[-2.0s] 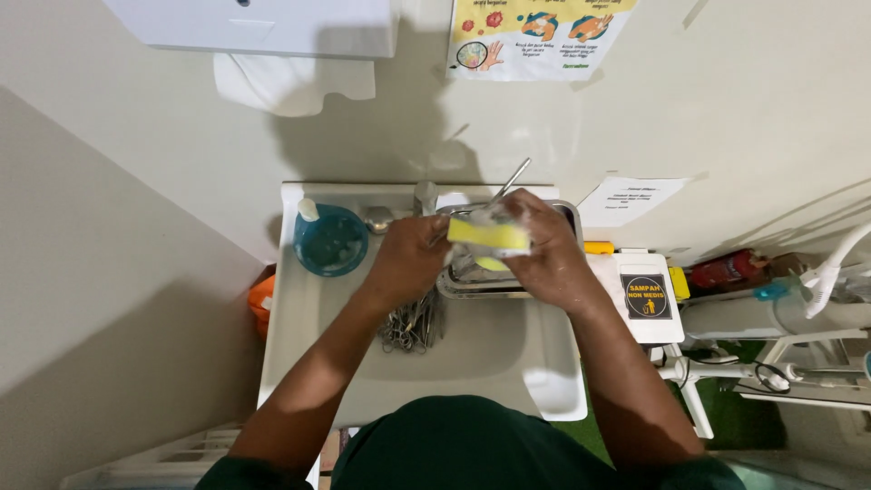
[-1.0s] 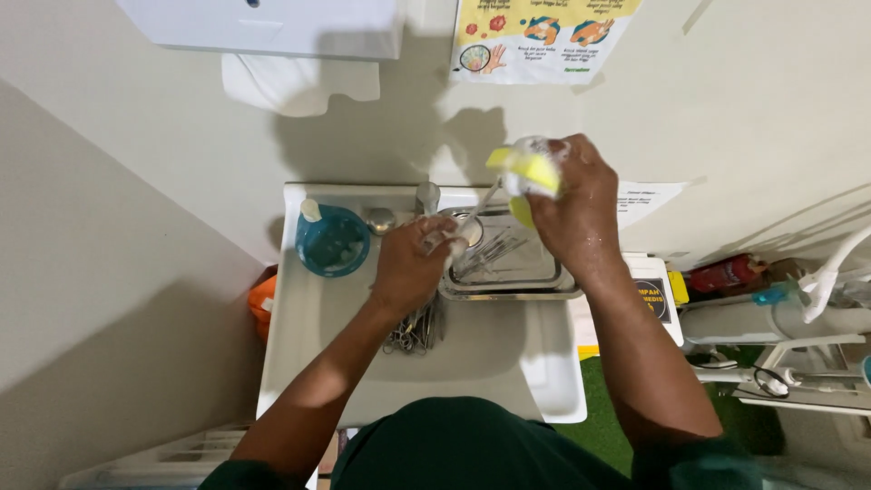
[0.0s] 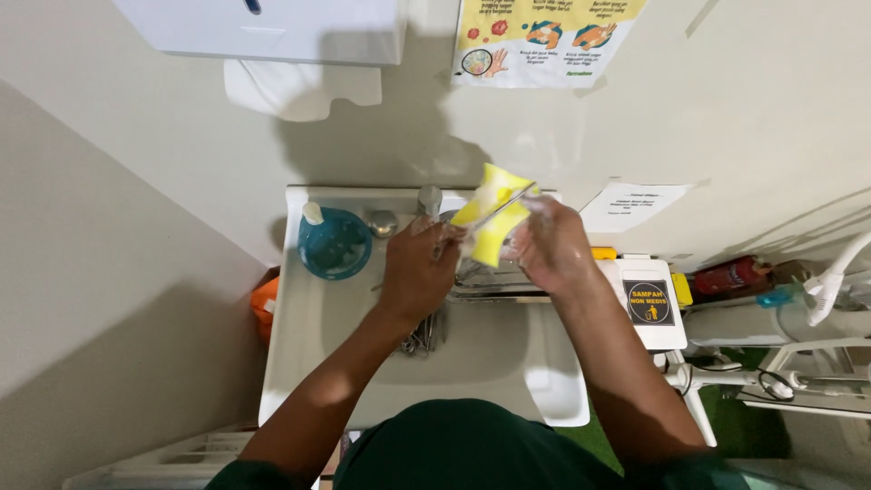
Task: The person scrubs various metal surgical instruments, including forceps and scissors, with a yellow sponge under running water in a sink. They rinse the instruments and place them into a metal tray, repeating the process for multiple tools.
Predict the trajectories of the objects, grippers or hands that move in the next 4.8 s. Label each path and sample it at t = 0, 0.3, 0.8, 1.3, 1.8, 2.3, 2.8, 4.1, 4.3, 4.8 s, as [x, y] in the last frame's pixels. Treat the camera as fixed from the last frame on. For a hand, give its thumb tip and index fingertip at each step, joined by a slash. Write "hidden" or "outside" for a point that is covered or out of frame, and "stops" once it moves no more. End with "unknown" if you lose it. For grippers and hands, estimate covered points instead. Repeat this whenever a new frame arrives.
yellow sponge: [494, 212] [499, 214] [515, 206] [508, 223] [489, 243] [492, 223] [541, 201] [498, 246] [556, 207] [546, 223]
long metal forceps: [487, 218] [492, 215] [481, 223] [457, 241] [486, 216] [476, 223] [461, 215] [477, 275] [480, 272] [459, 277]
left hand: [458, 241]/[464, 234] [460, 243]/[463, 234] [446, 267]/[462, 239] [415, 224]/[442, 214] [477, 204]/[477, 191] [448, 262]/[451, 234] [431, 257]/[437, 241] [457, 305]/[466, 307] [452, 314]/[460, 312] [429, 311]/[438, 309]
right hand: [530, 204]/[513, 200] [517, 244]/[507, 188] [525, 235]/[512, 191] [528, 252]/[526, 191] [497, 262]/[480, 217] [495, 256]/[490, 226] [548, 211]/[555, 179] [505, 277]/[501, 206] [558, 238]/[551, 187] [549, 248]/[543, 209]

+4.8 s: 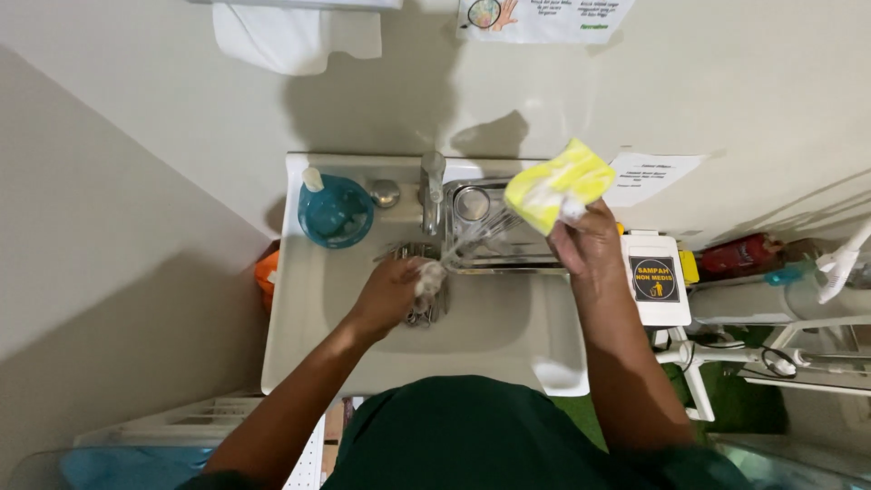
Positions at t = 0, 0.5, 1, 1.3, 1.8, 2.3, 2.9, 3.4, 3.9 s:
yellow sponge: [559, 185] [573, 251] [590, 256] [592, 258] [575, 260] [536, 221] [521, 202] [556, 177] [520, 185]
long metal forceps: [465, 242] [400, 285] hidden hidden hidden hidden hidden hidden hidden
slender steel instrument: hidden hidden hidden hidden [501, 217] [527, 215] [472, 206] [490, 211] [477, 215]
left hand: [434, 277]/[443, 275] [390, 297]/[391, 297] [469, 255]/[466, 249] [480, 246]/[478, 230] [492, 240]/[489, 222] [496, 244]/[503, 231] [440, 225]/[451, 213] [438, 228]/[448, 219] [440, 233]/[448, 222]
right hand: [562, 212]/[557, 170] [580, 275]/[574, 230] [601, 277]/[589, 238] [605, 280]/[587, 244] [591, 281]/[572, 244] [536, 248]/[544, 184] [523, 227]/[532, 167] [550, 211]/[557, 154] [524, 219]/[531, 146]

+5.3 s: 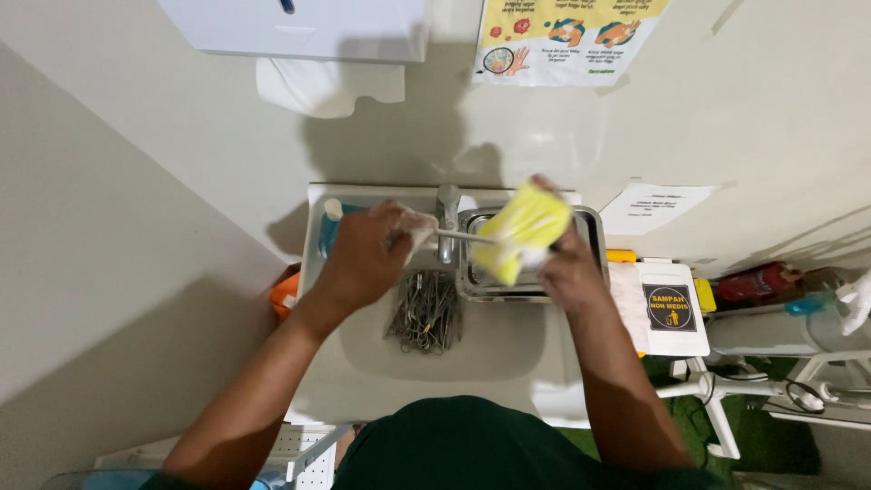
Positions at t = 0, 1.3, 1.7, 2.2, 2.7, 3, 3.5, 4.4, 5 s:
yellow sponge: [521, 231] [539, 202] [504, 223] [525, 213] [494, 223] [528, 206] [511, 214] [500, 232] [521, 235]
slender steel instrument: [460, 235] [485, 249] [482, 238] [477, 247] [459, 237] [465, 246] [464, 244] [457, 259] [439, 225]
left hand: [414, 231]/[431, 222] [452, 282]/[456, 276] [457, 268]/[457, 270] [447, 265]/[455, 288] [445, 257]/[459, 281] [447, 255]/[441, 289] [441, 258]/[441, 268] [432, 259]/[436, 253] [426, 245]/[438, 241]
right hand: [533, 255]/[544, 180] [535, 227]/[542, 184] [508, 254]/[523, 191] [528, 246]/[531, 194] [505, 263]/[522, 169] [529, 234]/[546, 173] [526, 240]/[515, 220] [506, 261]/[486, 245] [516, 259]/[535, 211]

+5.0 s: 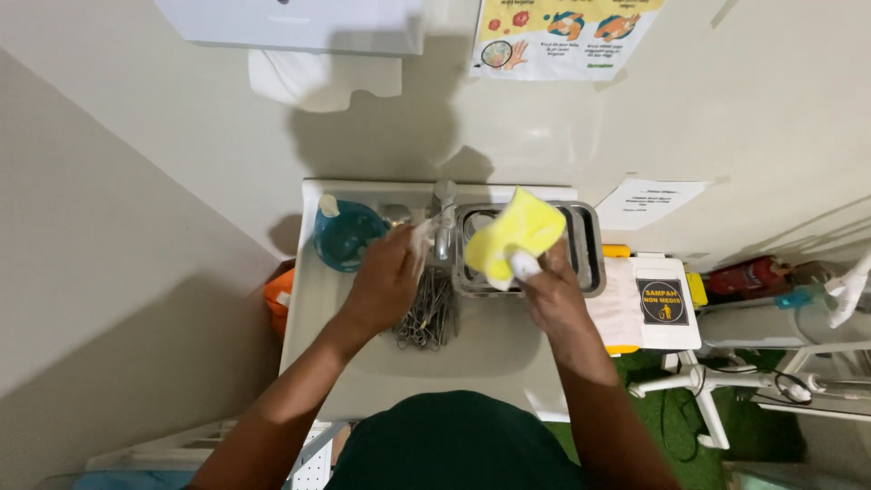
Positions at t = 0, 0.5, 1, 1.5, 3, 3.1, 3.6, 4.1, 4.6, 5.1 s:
yellow sponge: [516, 235] [494, 240] [522, 242] [502, 229] [478, 252] [505, 225] [465, 258] [491, 260] [482, 293] [545, 257]
slender steel instrument: [433, 226] [452, 257] [461, 247] [454, 245] [445, 266] [458, 262] [440, 263] [440, 232] [446, 248] [471, 260]
left hand: [420, 247]/[431, 243] [442, 269]/[444, 273] [440, 269]/[449, 267] [433, 272]/[442, 273] [442, 266]/[453, 269] [441, 266]/[451, 270] [439, 269]/[447, 271] [435, 234]/[444, 221] [442, 250]/[454, 233] [438, 265]/[458, 258]
right hand: [510, 260]/[529, 210] [496, 245]/[491, 217] [524, 213]/[523, 178] [513, 233]/[493, 190] [491, 241]/[480, 206] [520, 232]/[498, 192] [489, 243]/[471, 223] [495, 242]/[499, 206] [494, 276]/[476, 249] [548, 251]/[528, 225]

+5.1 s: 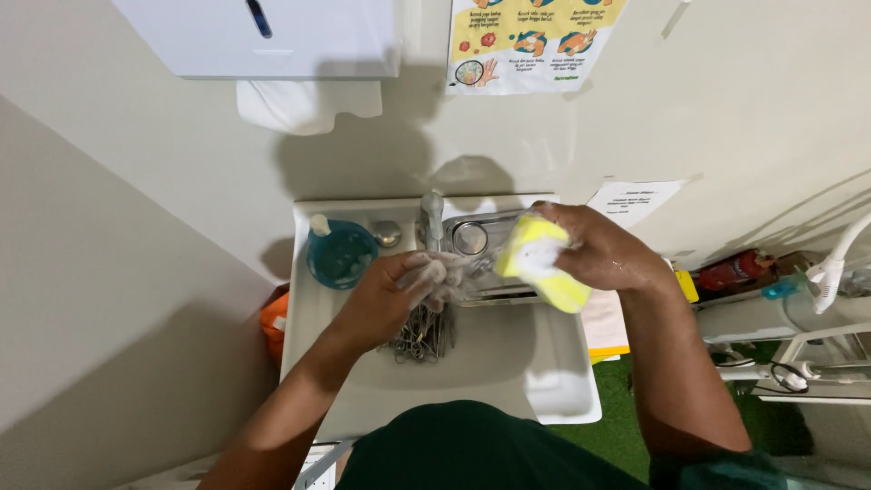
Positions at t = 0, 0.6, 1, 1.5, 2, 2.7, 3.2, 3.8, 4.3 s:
yellow sponge: [540, 260] [528, 237] [516, 235] [506, 261] [519, 263] [485, 265] [519, 219] [508, 220] [482, 260]
slender steel instrument: [471, 267] [483, 268] [476, 264] [481, 251] [490, 258] [472, 239] [474, 249] [465, 253] [450, 277]
left hand: [439, 273]/[458, 266] [460, 292]/[454, 291] [460, 284]/[465, 275] [459, 285]/[469, 279] [448, 290]/[466, 280] [454, 286]/[461, 274] [455, 294]/[461, 279] [449, 290]/[454, 275] [444, 297]/[447, 282]
right hand: [543, 254]/[522, 230] [537, 237]/[521, 201] [518, 228]/[507, 202] [507, 245]/[500, 220] [529, 237]/[516, 214] [490, 268]/[478, 241] [527, 214]/[513, 169] [501, 233]/[493, 195] [484, 245]/[485, 210]

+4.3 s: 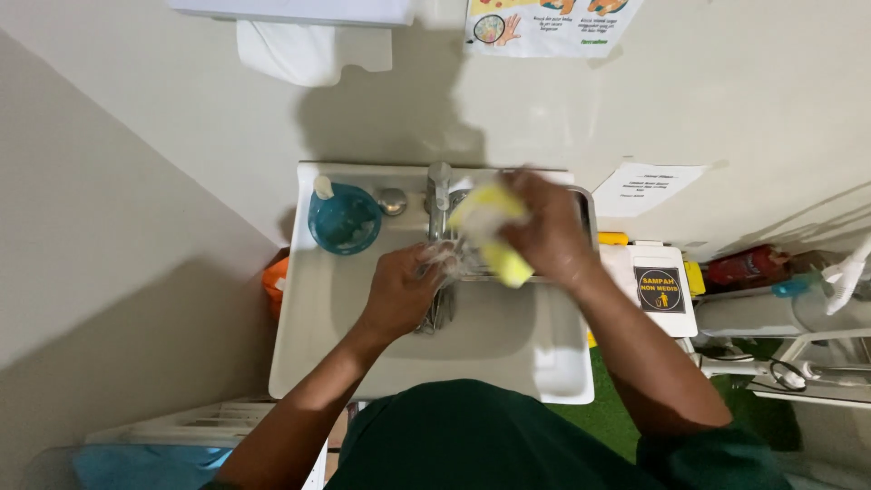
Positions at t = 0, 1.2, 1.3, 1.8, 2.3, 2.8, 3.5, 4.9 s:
yellow sponge: [491, 229] [552, 228] [557, 256] [572, 317] [594, 358] [549, 344] [556, 332] [457, 273]
slender steel instrument: [456, 245] [440, 278] [401, 298] [412, 307] hidden hidden hidden hidden
left hand: [449, 265]/[453, 250] [421, 323]/[427, 311] [400, 335]/[402, 327] [401, 295]/[394, 297] [430, 280]/[429, 278] [484, 256]/[479, 256] [515, 249]/[511, 249] [437, 296]/[447, 282]
right hand: [494, 214]/[498, 176] [554, 217]/[552, 182] [560, 247]/[555, 213] [581, 314]/[577, 279] [605, 352]/[606, 321] [558, 333]/[557, 312] [563, 318]/[565, 301] [457, 271]/[447, 237]

